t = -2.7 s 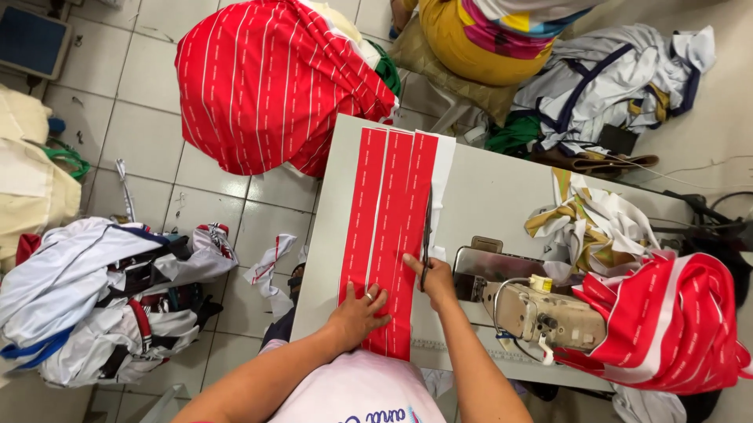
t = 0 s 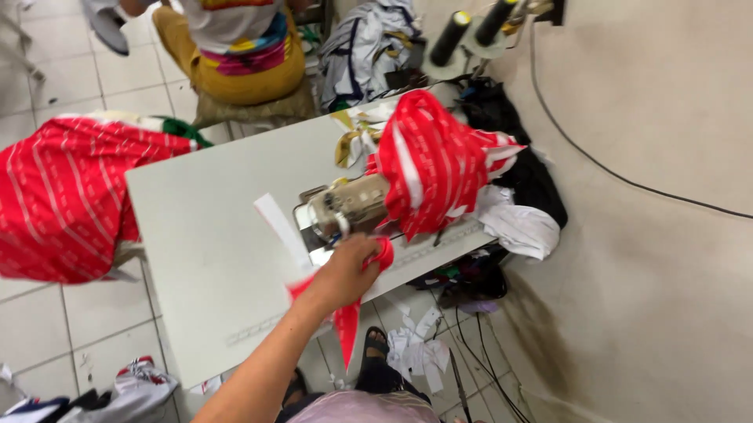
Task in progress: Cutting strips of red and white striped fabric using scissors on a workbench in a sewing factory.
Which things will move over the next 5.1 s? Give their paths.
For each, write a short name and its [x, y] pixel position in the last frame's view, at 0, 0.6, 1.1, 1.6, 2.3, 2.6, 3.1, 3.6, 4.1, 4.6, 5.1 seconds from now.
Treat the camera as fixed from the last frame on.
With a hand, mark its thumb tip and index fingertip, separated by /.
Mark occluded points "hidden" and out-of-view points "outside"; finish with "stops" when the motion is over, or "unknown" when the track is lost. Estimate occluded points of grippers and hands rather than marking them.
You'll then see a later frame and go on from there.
black tailor's scissors: hidden hidden hidden [431, 317] [287, 324] [259, 315] [235, 290] [238, 306] [221, 287] [211, 273] [220, 278]
bunch of red fabric strips: [344, 291] [444, 131] [419, 166] stops
large red striped fabric: [71, 194] [71, 194] [71, 194] [71, 194] [71, 194] [71, 194] [71, 194] [78, 188] [63, 183] outside outside
narrow white fabric offcut: [280, 226] [280, 226] [280, 226] [311, 313] [272, 341] stops
left hand: [375, 267]/[378, 258] [477, 70]/[479, 69] [276, 184]/[260, 179] [298, 342]/[301, 338] outside [143, 421]/outside [113, 350]/[105, 357] [70, 280]/[63, 284] [63, 280]/[51, 289] outside outside

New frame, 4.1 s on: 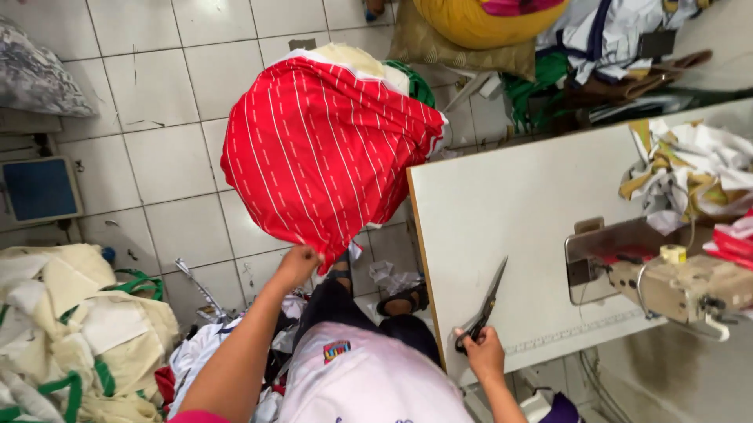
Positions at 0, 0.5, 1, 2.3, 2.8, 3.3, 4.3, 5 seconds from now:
black tailor's scissors: [486, 308] [485, 296] [481, 295] outside outside outside [534, 360] [572, 395]
large red striped fabric: [324, 153] [348, 171] [385, 170] [636, 291] [574, 174] outside [449, 220] [458, 238]
left hand: [321, 257]/[314, 266] [298, 176]/[290, 193] [602, 269]/[595, 263] outside [489, 335]/[485, 325] outside [443, 299]/[434, 250] [517, 357]/[510, 320]
right hand: [458, 330]/[476, 341] [462, 317]/[480, 331] [468, 325]/[467, 322] outside outside unknown

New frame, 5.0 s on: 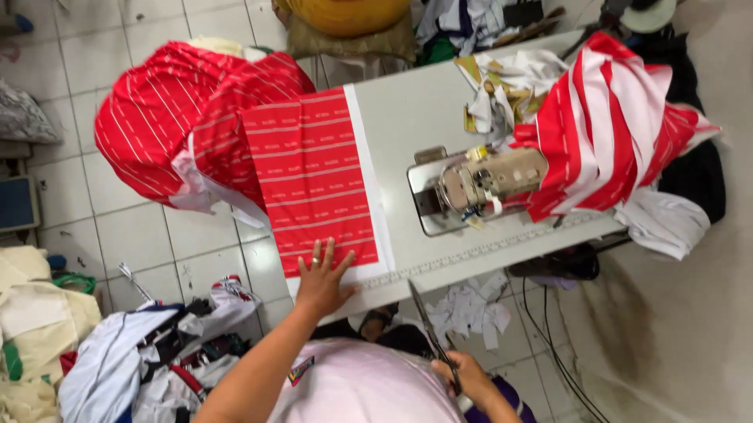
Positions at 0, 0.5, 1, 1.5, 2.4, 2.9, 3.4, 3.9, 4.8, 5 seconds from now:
black tailor's scissors: [431, 333] [399, 311] [389, 270] [376, 231] [356, 165] [373, 180] [443, 289] [440, 320] [403, 262] [399, 250]
large red striped fabric: [288, 170] [294, 186] [290, 178] [286, 179] [284, 176] [293, 179] [332, 217] [342, 210] [329, 209] [329, 206]
left hand: [359, 288]/[353, 251] [365, 288]/[361, 256] [355, 296]/[360, 263] [349, 295]/[358, 260] [334, 282]/[346, 250] [307, 240]/[305, 218] [379, 335]/[379, 337] [363, 297]/[359, 255] [350, 303]/[345, 263] [348, 300]/[342, 263]
right hand: [429, 362]/[443, 373] [390, 328]/[404, 342] [368, 290]/[388, 304] [358, 252]/[370, 261] [332, 177]/[355, 189] [355, 201]/[375, 212] [432, 312]/[453, 321] [429, 346]/[450, 353] [385, 279]/[409, 291] [379, 267]/[394, 272]

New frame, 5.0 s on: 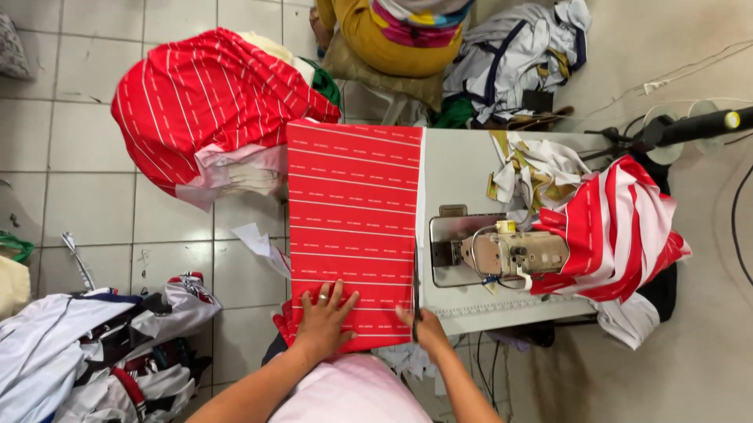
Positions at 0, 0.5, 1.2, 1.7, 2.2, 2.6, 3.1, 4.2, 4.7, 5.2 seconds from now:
black tailor's scissors: [415, 294] [415, 242] [415, 189] [414, 181] [425, 169] [451, 353] [393, 297] [448, 292] [433, 291] [432, 303]
large red striped fabric: [353, 235] [353, 227] [349, 218] [347, 222] [351, 224] [349, 231] [364, 226] [406, 222] [404, 212] [409, 220]
thin white fabric edge strip: hidden [407, 219] [407, 219] [407, 219] [407, 219] [442, 333] hidden hidden hidden hidden
left hand: [355, 334]/[356, 294] [345, 334]/[355, 295] [334, 270]/[346, 226] [337, 287]/[347, 240] [338, 289]/[348, 241] [343, 283]/[329, 249] [402, 219]/[387, 226] [430, 167]/[412, 138] [416, 158]/[400, 122] [386, 171]/[358, 132]
right hand: [396, 308]/[403, 313] [395, 254]/[401, 265] [394, 204]/[410, 222] [395, 194]/[407, 208] [406, 197]/[413, 204] [439, 384]/[451, 374] [382, 330]/[387, 328] [472, 328]/[465, 303] [458, 329]/[459, 322] [456, 334]/[458, 316]

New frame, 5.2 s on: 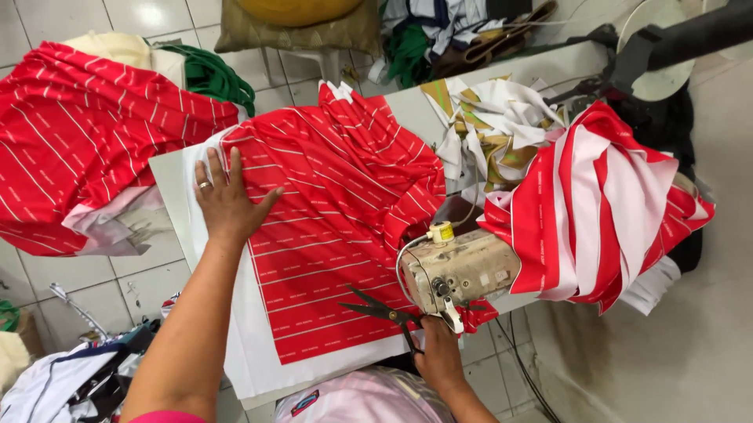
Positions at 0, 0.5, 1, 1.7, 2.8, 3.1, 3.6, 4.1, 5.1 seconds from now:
black tailor's scissors: [391, 314] [392, 317] [355, 404] outside [286, 405] [271, 384] [255, 346] [232, 283] [341, 283]
large red striped fabric: [329, 241] [322, 237] [325, 237] [335, 254] [334, 256] [335, 250] [337, 245] [336, 234] [376, 239]
wide white fabric offcut: hidden hidden hidden hidden [223, 292] [220, 280] [227, 271] [240, 265] [231, 274]
left hand: [282, 192]/[236, 151] [236, 207]/[183, 165] [277, 361]/[264, 324] [268, 405]/[260, 387] outside/[262, 409] outside/[261, 408] outside/[261, 400] [236, 402]/[256, 390] [234, 343]/[231, 333]
right hand: [420, 345]/[421, 323] [425, 355]/[421, 326] outside outside outside [242, 417]/[271, 416] [238, 373]/[262, 380] [214, 305]/[239, 314] [365, 322]/[368, 311]

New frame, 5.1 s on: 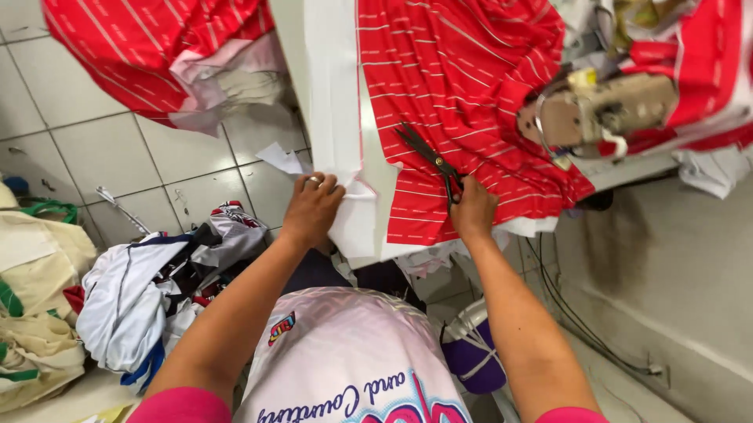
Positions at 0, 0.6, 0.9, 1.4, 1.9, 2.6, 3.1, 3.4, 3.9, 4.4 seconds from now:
black tailor's scissors: [433, 160] [460, 269] [441, 267] [418, 231] [389, 178] [356, 108] [321, 49] outside [480, 226] [573, 326]
large red striped fabric: [459, 123] [440, 117] [435, 114] [441, 111] [438, 108] [442, 102] [442, 94] stops
wide white fabric offcut: hidden hidden hidden [343, 139] [336, 132] [340, 133] [338, 132] [341, 138] [349, 196] [503, 291]
left hand: [341, 207]/[339, 195] [391, 227]/[384, 195] [380, 235]/[365, 188] [378, 237]/[362, 187] [369, 242]/[364, 192] [360, 238]/[362, 191] [354, 230]/[362, 189] [354, 234]/[362, 193] [378, 241]/[378, 233] [492, 308]/[498, 278]
right hand: [456, 198]/[462, 185] [465, 299]/[473, 289] [444, 292]/[452, 302] [407, 265]/[427, 263] [378, 207]/[400, 210] [347, 137]/[369, 143] [312, 63]/[337, 85] outside [479, 262]/[489, 256] [551, 349]/[558, 354]

